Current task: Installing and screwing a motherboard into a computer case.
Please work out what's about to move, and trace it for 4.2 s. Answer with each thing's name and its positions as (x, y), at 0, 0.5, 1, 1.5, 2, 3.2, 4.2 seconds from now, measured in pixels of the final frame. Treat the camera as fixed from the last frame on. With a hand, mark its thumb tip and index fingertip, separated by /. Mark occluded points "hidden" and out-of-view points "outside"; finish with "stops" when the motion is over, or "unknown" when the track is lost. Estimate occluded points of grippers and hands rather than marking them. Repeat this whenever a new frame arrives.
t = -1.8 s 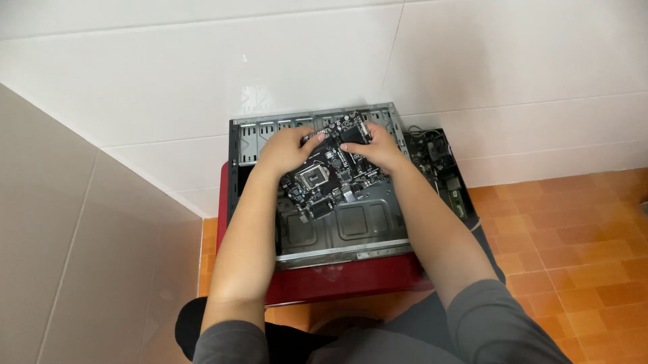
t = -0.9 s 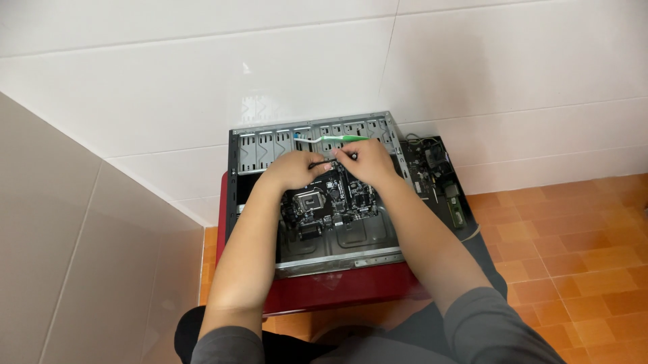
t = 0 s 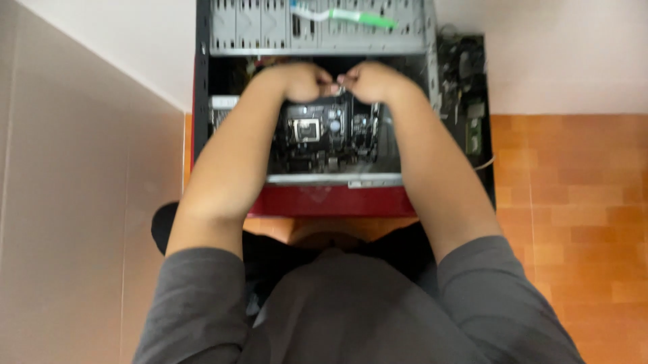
left hand: (336, 91)/(326, 95) (331, 100)/(324, 98) (332, 101)/(323, 100) (330, 104)/(320, 104) (329, 103)/(320, 104) (338, 106)/(323, 99) (330, 108)/(329, 104)
right hand: (343, 79)/(350, 88) (341, 91)/(348, 101) (338, 93)/(343, 103) (343, 100)/(339, 101) (342, 104)/(341, 100) (343, 110)/(337, 106) (333, 101)/(338, 102)

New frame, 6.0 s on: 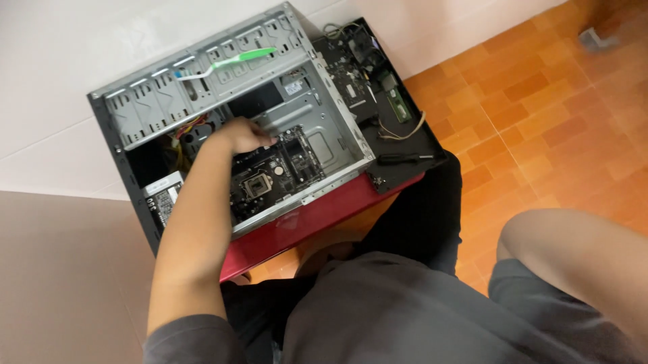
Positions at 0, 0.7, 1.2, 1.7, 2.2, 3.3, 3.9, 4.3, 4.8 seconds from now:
black-handled screwdriver: (400, 159) (400, 159) (392, 150) (385, 141) (391, 166) stops
left hand: (272, 142)/(263, 142) (267, 138)/(266, 135) (267, 144)/(265, 136) (259, 142)/(260, 136) (249, 142)/(258, 136) (258, 131)/(263, 134) (261, 132)/(265, 133) stops
right hand: (588, 189)/(585, 187) (399, 120)/(398, 114) (387, 146)/(387, 136) (390, 152)/(385, 140) (392, 177)/(384, 172) (394, 178)/(381, 173) (396, 177)/(385, 174) (397, 180)/(386, 174) (389, 178)/(383, 169)

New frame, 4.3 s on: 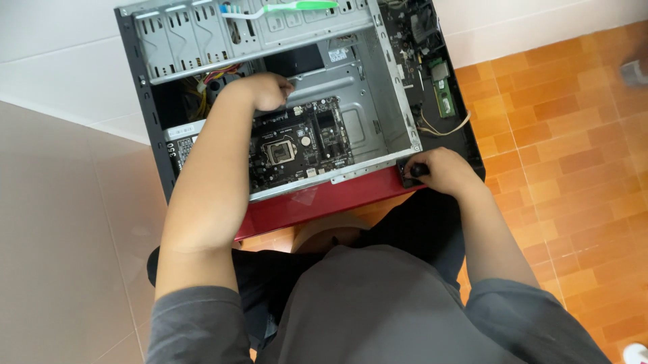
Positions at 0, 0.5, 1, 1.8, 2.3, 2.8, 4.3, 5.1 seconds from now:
black-handled screwdriver: (418, 170) (420, 166) (437, 148) (328, 1) (326, 2) (332, 1) outside outside
left hand: (289, 95)/(290, 95) (290, 95)/(289, 93) (295, 96)/(293, 95) (282, 8)/(293, 2) (277, 4)/(286, 5) (277, 4)/(285, 6) (274, 1)/outside (279, 3)/outside
right hand: (420, 180)/(410, 170) (414, 175)/(409, 164) (422, 153)/(420, 147) (295, 21)/(301, 15) (287, 2)/outside outside outside outside

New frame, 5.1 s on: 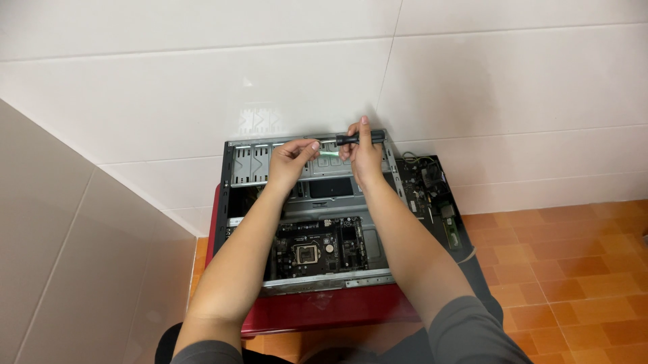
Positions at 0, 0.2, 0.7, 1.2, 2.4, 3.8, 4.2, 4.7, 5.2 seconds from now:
right hand: (369, 117)/(350, 133) (369, 117)/(349, 133) (370, 117)/(350, 133) (366, 118)/(346, 132) (342, 135)/(329, 133) (343, 145)/(334, 139) stops

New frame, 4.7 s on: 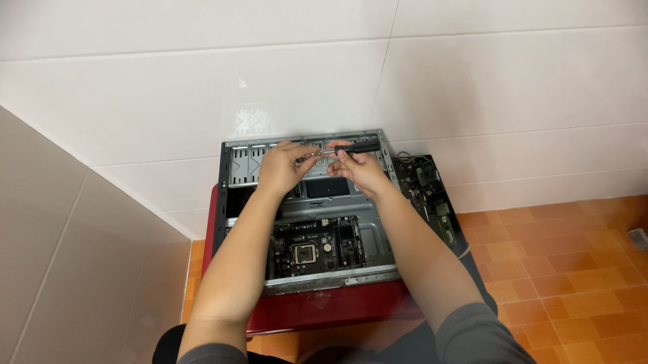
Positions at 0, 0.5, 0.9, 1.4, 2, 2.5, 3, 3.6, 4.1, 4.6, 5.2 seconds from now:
black-handled screwdriver: (351, 149) (351, 148) (351, 148) (351, 150) (355, 160) (341, 187) (336, 194) (336, 197) stops
left hand: (315, 159)/(316, 152) (314, 157)/(316, 152) (315, 157)/(315, 153) (314, 162)/(315, 157) (323, 195)/(325, 195) (317, 213)/(328, 212) (308, 212)/(328, 215) (311, 212)/(327, 217) stops
right hand: (340, 149)/(331, 144) (341, 146)/(330, 141) (340, 147)/(328, 143) (340, 152)/(330, 148) (343, 165)/(335, 160) (339, 200)/(332, 199) (337, 209)/(333, 210) (337, 214)/(335, 214) (338, 213)/(334, 214) (334, 215)/(340, 213) (333, 212)/(331, 211)

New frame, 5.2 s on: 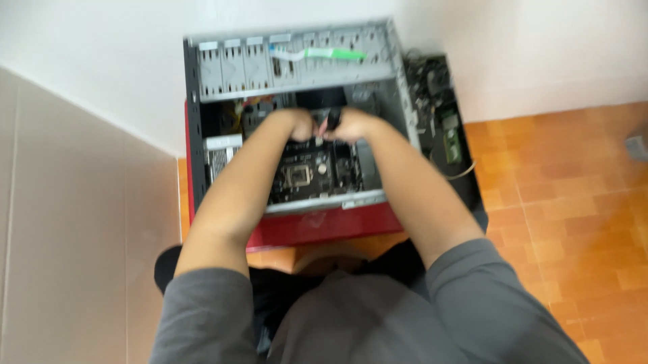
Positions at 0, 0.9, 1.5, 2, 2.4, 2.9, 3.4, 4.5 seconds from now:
right hand: (324, 136)/(322, 134) (321, 119)/(325, 136) (319, 137)/(323, 134) (320, 109)/(325, 129) (317, 112)/(329, 120) (319, 127)/(320, 125) stops

